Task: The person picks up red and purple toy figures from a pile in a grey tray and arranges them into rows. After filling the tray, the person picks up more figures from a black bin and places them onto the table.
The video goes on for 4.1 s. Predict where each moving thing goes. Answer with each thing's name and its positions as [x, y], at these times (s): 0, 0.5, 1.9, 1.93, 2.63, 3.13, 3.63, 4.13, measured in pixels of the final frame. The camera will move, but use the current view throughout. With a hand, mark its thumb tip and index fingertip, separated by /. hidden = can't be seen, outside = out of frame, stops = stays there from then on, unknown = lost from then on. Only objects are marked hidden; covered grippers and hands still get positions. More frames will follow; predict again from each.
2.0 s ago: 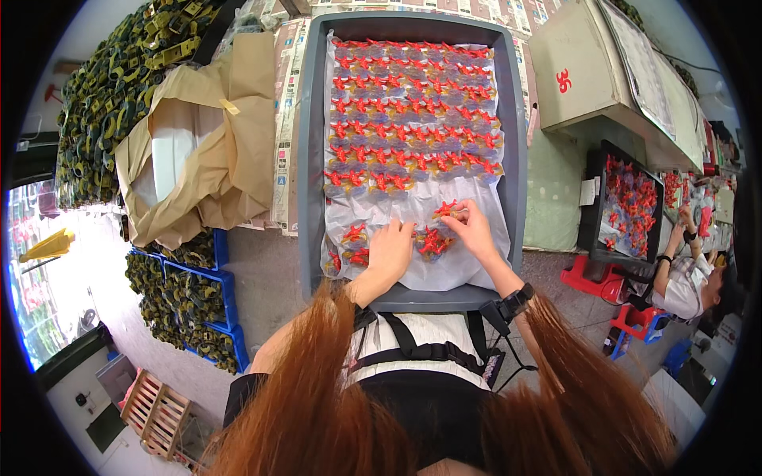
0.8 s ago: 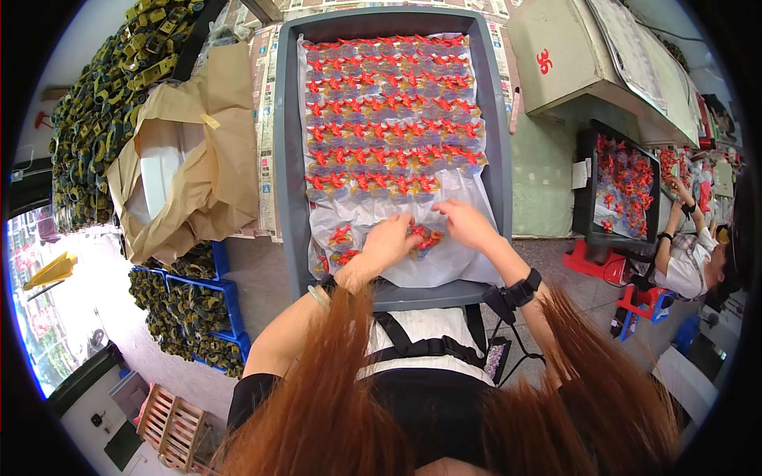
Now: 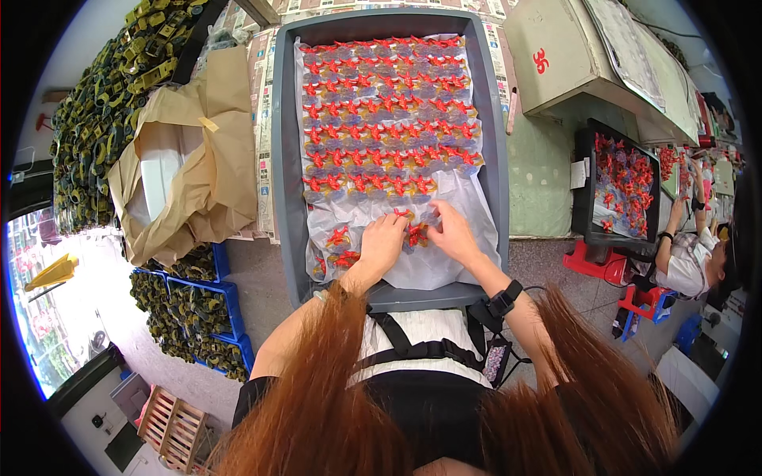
red and purple toy figure: [404, 217] [440, 184] [440, 186] [440, 186] hidden hidden hidden hidden
red and purple toy figure: [433, 219] [468, 193] [463, 189] [458, 186] hidden hidden hidden hidden
left hand: [406, 236]/[402, 225] [439, 199]/[439, 191] [414, 269]/[417, 262] [398, 262]/[401, 255] [343, 246]/[340, 238] unknown
right hand: [431, 227]/[433, 208] [462, 208]/[474, 196] [470, 203]/[472, 195] [460, 212]/[461, 202] [403, 246]/[403, 230] [410, 251]/[408, 242] [435, 255]/[437, 250] [442, 255]/[439, 251]

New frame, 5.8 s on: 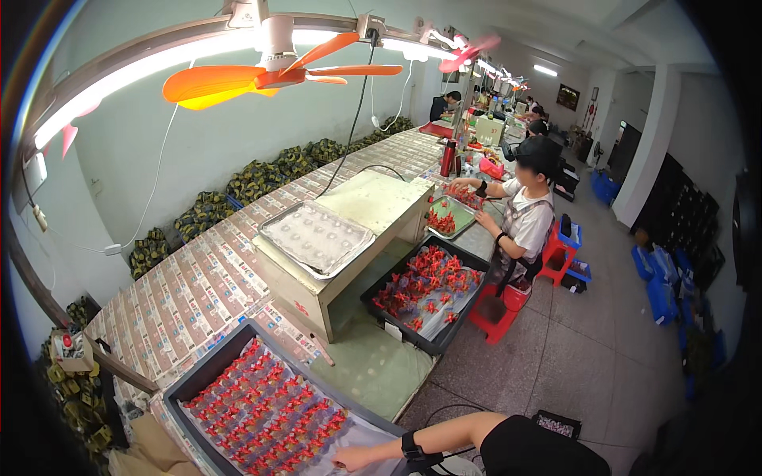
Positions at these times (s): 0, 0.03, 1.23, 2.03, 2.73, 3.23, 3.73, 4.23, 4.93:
left hand: outside outside [346, 465]/[338, 463] [352, 471]/[345, 469] [348, 473]/[342, 470] outside stops
right hand: [344, 475]/[345, 468] [342, 475]/[342, 468] [343, 464]/[337, 462] [352, 470]/[353, 468] [352, 473]/[351, 472] [363, 465]/[355, 463] [363, 462]/[355, 460] [360, 468]/[353, 466] [348, 470]/[346, 470]

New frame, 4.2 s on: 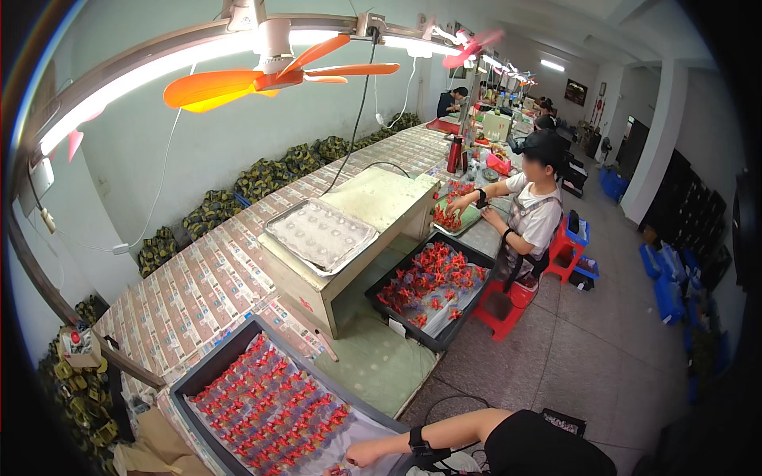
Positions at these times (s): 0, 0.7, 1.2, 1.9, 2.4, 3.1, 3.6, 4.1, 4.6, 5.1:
red and purple toy figure: [337, 469] [333, 467] [340, 468] [339, 472] [343, 473] [336, 465] [321, 464] [332, 459] outside outside
red and purple toy figure: hidden hidden hidden hidden hidden [346, 447] [340, 445] [350, 439] [339, 462] outside
left hand: [344, 472]/[336, 469] [341, 472]/[336, 470] [349, 468]/[339, 468] [347, 471]/[342, 471] [349, 475]/[344, 470] [344, 472]/[339, 469] [334, 472]/[328, 466] [340, 467]/[331, 457] outside outside
right hand: [362, 465]/[355, 463] [349, 466]/[348, 466] [351, 468]/[347, 466] [348, 473]/[343, 470] [351, 473]/[349, 470] [363, 452]/[355, 454] [359, 446]/[348, 445] [363, 437]/[354, 437] [351, 462]/[341, 460] outside

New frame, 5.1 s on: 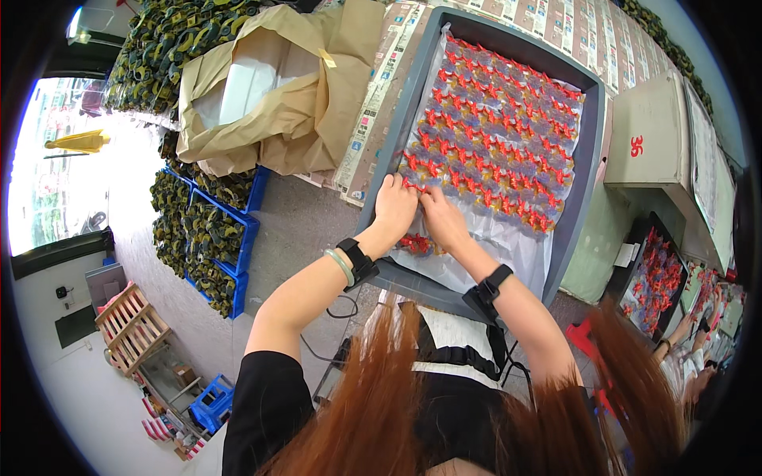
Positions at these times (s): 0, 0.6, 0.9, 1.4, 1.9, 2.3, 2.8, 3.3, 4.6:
red and purple toy figure: hidden [413, 241] [417, 232] [428, 230] [431, 219] [433, 209] [436, 198] stops
red and purple toy figure: hidden [424, 238] [453, 227] [465, 221] [452, 202] stops
left hand: [407, 199]/[404, 194] [404, 243]/[406, 234] [413, 229]/[411, 219] [418, 245]/[420, 231] [437, 207]/[443, 198] [445, 250]/[449, 243] [496, 323]/[497, 314] [611, 323]/[610, 316] [644, 227]/[629, 219]
right hand: [427, 210]/[424, 199] [423, 242]/[426, 231] [460, 229]/[460, 228] [467, 239]/[469, 231] [452, 216]/[454, 208] [566, 260]/[571, 253] [634, 279]/[638, 275] [604, 267]/[613, 258] [659, 258]/[638, 253]

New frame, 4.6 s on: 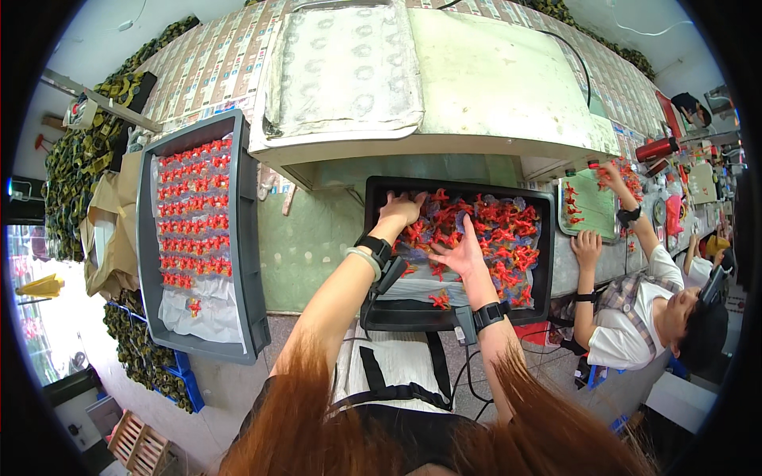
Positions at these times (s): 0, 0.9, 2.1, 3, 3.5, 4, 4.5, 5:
bunch of red and purple toy figures: [433, 223] [439, 223] [203, 328] [191, 329] stops
red and purple toy figure: hidden hidden hidden hidden [205, 306] [189, 287] stops
red and purple toy figure: hidden hidden [210, 288] [221, 291] [215, 296] [198, 293] stops
left hand: [422, 193]/[409, 195] [452, 238]/[432, 219] [210, 311]/[215, 301] [222, 306]/[221, 299] [209, 304]/[213, 300] [202, 298]/[202, 292] [203, 291]/[203, 285] [224, 318]/[224, 311]
right hand: [469, 215]/[447, 223] [463, 234]/[443, 231] [228, 312]/[237, 303] [239, 295]/[238, 288] [234, 304]/[233, 295] [218, 302]/[214, 296] [216, 290]/[213, 282] [245, 302]/[246, 297]

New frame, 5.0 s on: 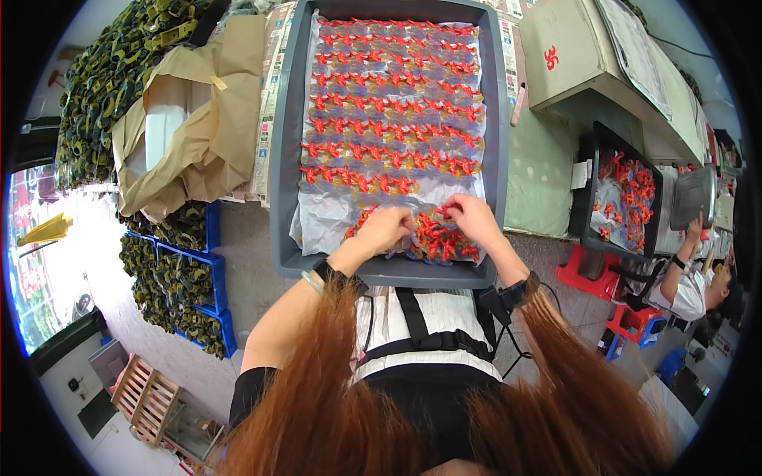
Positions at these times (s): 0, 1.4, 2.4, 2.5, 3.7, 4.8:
red and purple toy figure: [417, 223] [412, 210] [422, 191] [422, 191] hidden hidden
red and purple toy figure: [445, 213] [455, 207] [444, 191] [444, 191] hidden hidden
red and purple toy figure: hidden hidden hidden hidden [353, 210] [318, 198]
red and purple toy figure: hidden hidden hidden hidden [373, 221] [342, 206]
left hand: [404, 232]/[404, 222] [408, 225]/[412, 214] [419, 228]/[421, 214] [423, 232]/[425, 217] [346, 210]/[353, 201] [317, 213]/[316, 211]
right hand: [451, 211]/[448, 205] [452, 225]/[455, 215] [446, 232]/[443, 224] [447, 234]/[444, 226] [373, 232]/[382, 224] [346, 228]/[346, 219]

